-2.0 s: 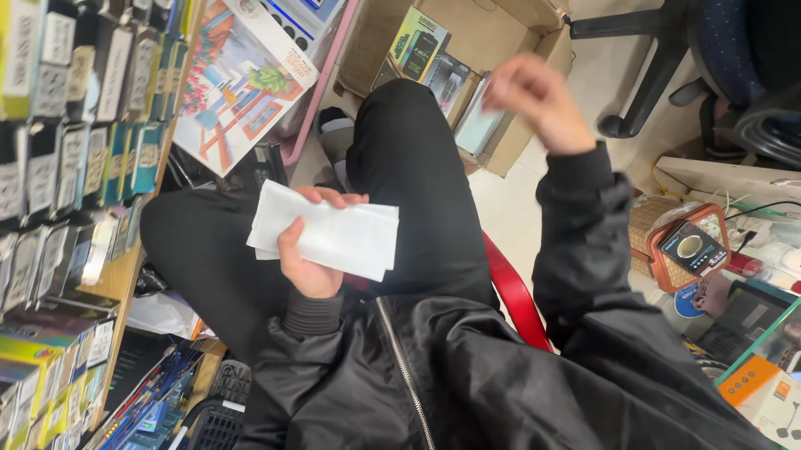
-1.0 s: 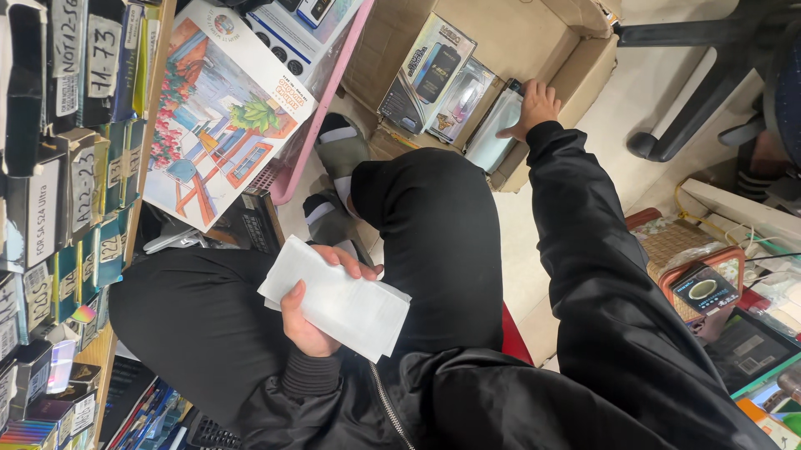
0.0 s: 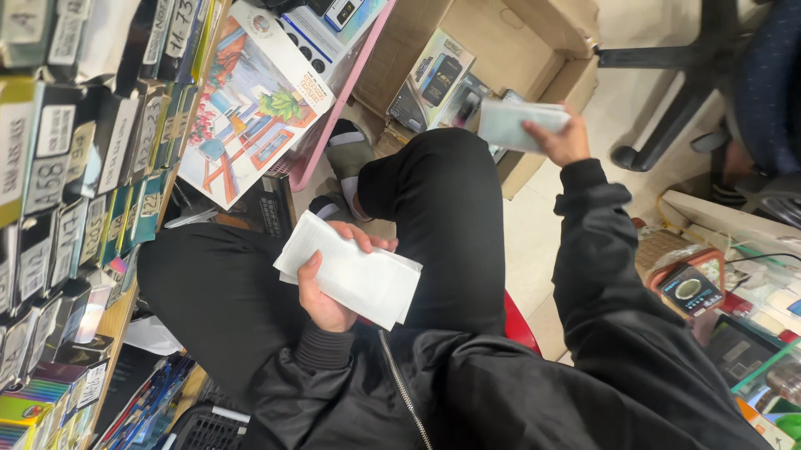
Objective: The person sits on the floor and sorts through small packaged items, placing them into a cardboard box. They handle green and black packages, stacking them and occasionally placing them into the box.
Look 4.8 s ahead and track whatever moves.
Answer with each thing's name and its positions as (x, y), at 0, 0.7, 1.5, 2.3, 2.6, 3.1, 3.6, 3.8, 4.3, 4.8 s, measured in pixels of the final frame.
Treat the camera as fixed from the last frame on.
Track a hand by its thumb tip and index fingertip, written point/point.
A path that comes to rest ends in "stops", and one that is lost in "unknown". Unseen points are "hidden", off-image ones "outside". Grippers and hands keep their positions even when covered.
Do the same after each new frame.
stack of white screen protector sleeves: (350, 271) (308, 317) (289, 304) (351, 276) (351, 272) (353, 273) (347, 276) (340, 300) (272, 380) (245, 387)
second stack of white screen protector sleeves: (522, 126) (370, 267) (298, 291) hidden hidden hidden hidden hidden hidden hidden
shiny black screen protector box: (510, 116) (510, 116) (510, 116) (510, 116) (504, 121) (497, 117) (498, 122) (544, 123) (402, 399) (352, 421)
left hand: (314, 258)/(345, 238) (306, 344)/(328, 233) (251, 290)/(252, 237) (320, 256)/(328, 218) (321, 250)/(337, 216) (319, 250)/(343, 214) (317, 254)/(334, 213) (313, 273)/(321, 243) (213, 372)/(226, 334) (172, 401)/(181, 367)
right hand: (524, 125)/(545, 110) (393, 272)/(405, 249) (324, 367)/(328, 286) (489, 157)/(496, 151) (493, 147)/(481, 130) (482, 132)/(475, 127) (513, 141)/(499, 96) (512, 133)/(581, 81) (395, 375)/(421, 293) (345, 387)/(330, 345)

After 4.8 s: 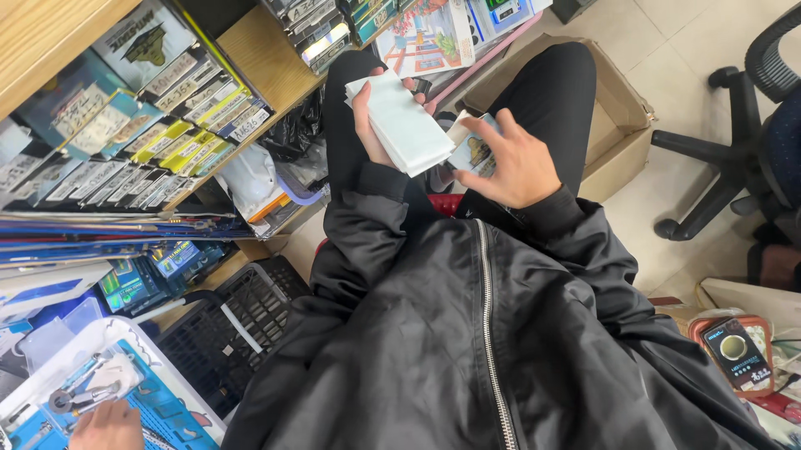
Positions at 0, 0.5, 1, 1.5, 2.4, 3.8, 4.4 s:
stack of white screen protector sleeves: (400, 121) (408, 122) (407, 120) (406, 120) (409, 119) (408, 115) (414, 113)
shiny black screen protector box: (479, 153) (480, 175) (474, 176) stops
left hand: (371, 83)/(381, 75) (388, 88)/(386, 74) (382, 88)/(382, 71) (377, 88)/(381, 71) (386, 90)/(383, 70) (399, 92)/(380, 59) (420, 81)/(424, 61)
right hand: (457, 172)/(468, 122) (456, 184)/(465, 114) (452, 185)/(465, 120) (449, 188)/(466, 120) (453, 182)/(470, 129) (450, 182)/(467, 131) (447, 186)/(475, 136)

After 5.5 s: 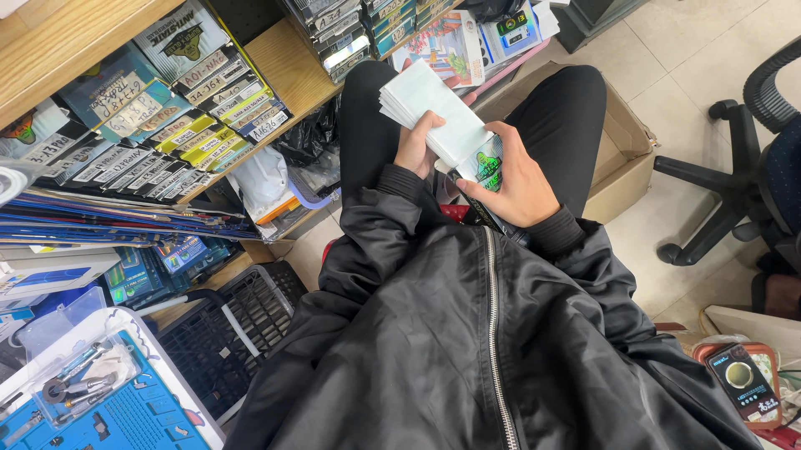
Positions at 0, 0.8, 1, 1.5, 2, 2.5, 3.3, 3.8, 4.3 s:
stack of white screen protector sleeves: (434, 114) (433, 111) (437, 108) (438, 103) (434, 100) (432, 101) (404, 82) (484, 160) (427, 127)
shiny black screen protector box: (492, 175) (490, 172) (491, 170) (494, 165) (495, 164) (495, 165) (513, 159) (543, 174) (535, 164)
left hand: (455, 110)/(432, 82) (467, 100)/(439, 66) (457, 106)/(442, 81) (488, 129)/(465, 87) (487, 130)/(467, 90) (465, 127)/(449, 94) (438, 128)/(420, 84) (465, 188)/(489, 141) (462, 133)/(479, 116)
right hand: (457, 182)/(486, 126) (455, 182)/(486, 124) (458, 180)/(479, 134) (461, 177)/(490, 115) (460, 176)/(492, 115) (464, 180)/(496, 118) (486, 182)/(505, 125) (515, 201)/(536, 139) (500, 176)/(496, 149)

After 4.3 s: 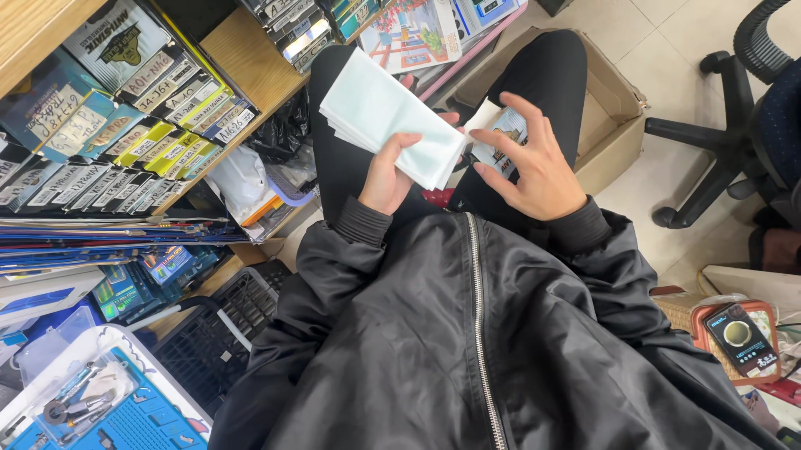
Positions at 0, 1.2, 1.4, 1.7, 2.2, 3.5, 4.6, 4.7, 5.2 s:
stack of white screen protector sleeves: (392, 119) (413, 122) (415, 124) (413, 125) (422, 124) (440, 125) (443, 127) (442, 123) (455, 128)
shiny black screen protector box: (512, 146) (511, 169) (511, 170) (513, 169) (515, 173) stops
left hand: (428, 123)/(447, 102) (446, 105)/(440, 96) (446, 104)/(443, 97) (445, 104)/(442, 97) (453, 106)/(452, 100) (482, 151)/(462, 120) (476, 141)/(456, 125) (473, 130)/(454, 124) (494, 141)/(475, 135)
right hand: (478, 162)/(471, 133) (462, 177)/(468, 143) (460, 164)/(476, 124) (474, 148)/(486, 133) (496, 136)/(494, 137) (484, 141)/(490, 120) (495, 136)/(490, 132) (492, 135)/(488, 130) (493, 130)/(493, 128)

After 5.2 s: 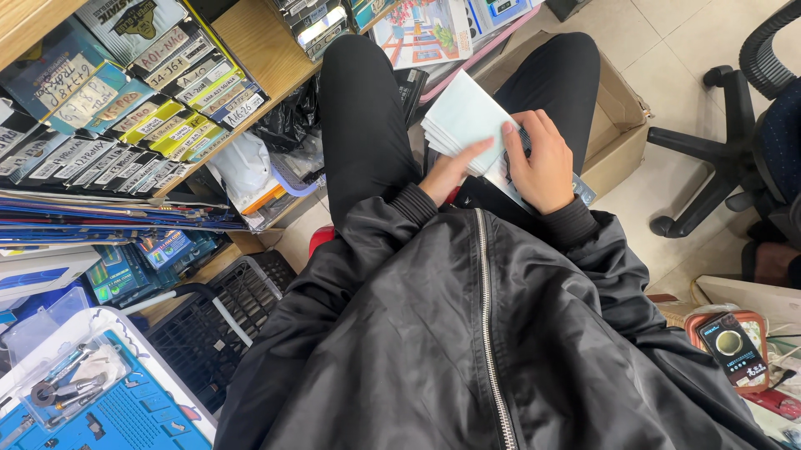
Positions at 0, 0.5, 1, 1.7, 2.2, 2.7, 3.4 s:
stack of white screen protector sleeves: (471, 122) (484, 129) (509, 138) (518, 127) hidden hidden hidden
shiny black screen protector box: (529, 172) (533, 171) (538, 165) (539, 160) stops
left hand: (511, 137)/(489, 130) (481, 132)/(474, 123) (515, 169)/(515, 123) (517, 182)/(522, 130) (521, 187)/(525, 127) (519, 181)/(533, 135) (491, 143)/(498, 115)
right hand: (509, 126)/(508, 125) (516, 124)/(513, 120) (543, 107)/(530, 99) (552, 105)/(538, 95) (557, 106)/(543, 94) (563, 109)/(549, 96) (550, 111)/(541, 95)

